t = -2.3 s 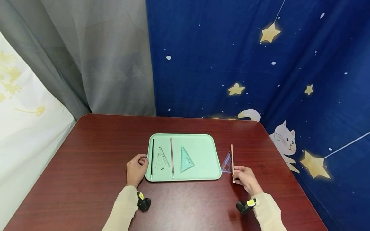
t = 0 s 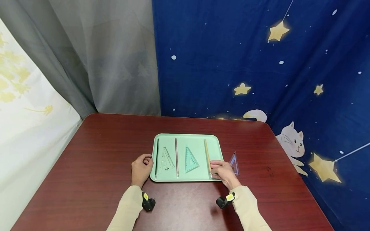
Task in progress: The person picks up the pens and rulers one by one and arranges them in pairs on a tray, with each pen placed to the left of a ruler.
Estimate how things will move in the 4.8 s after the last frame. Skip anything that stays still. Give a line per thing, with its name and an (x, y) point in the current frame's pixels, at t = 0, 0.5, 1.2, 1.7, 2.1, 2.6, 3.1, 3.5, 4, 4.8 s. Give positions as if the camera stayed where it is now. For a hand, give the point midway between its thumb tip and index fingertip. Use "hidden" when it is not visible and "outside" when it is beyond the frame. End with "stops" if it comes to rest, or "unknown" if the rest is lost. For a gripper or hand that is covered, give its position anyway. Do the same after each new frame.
right hand: (207, 168) (203, 167) (202, 168) (201, 169) (203, 169) (208, 168) (216, 167) (223, 167) (229, 169) (234, 170)

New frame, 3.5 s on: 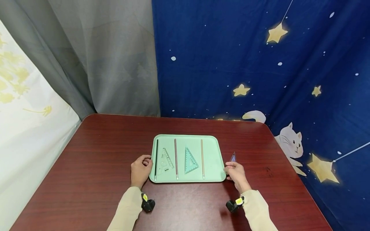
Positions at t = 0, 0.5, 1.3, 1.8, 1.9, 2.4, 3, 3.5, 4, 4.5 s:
translucent purple triangle ruler: (233, 159) (233, 164) (238, 164) (236, 165) (236, 165) (235, 171) (234, 171) (232, 166) (226, 160) (215, 161)
right hand: (223, 168) (228, 170) (234, 171) (233, 172) (232, 172) (233, 174) (233, 171) (232, 167) (227, 163) (218, 164)

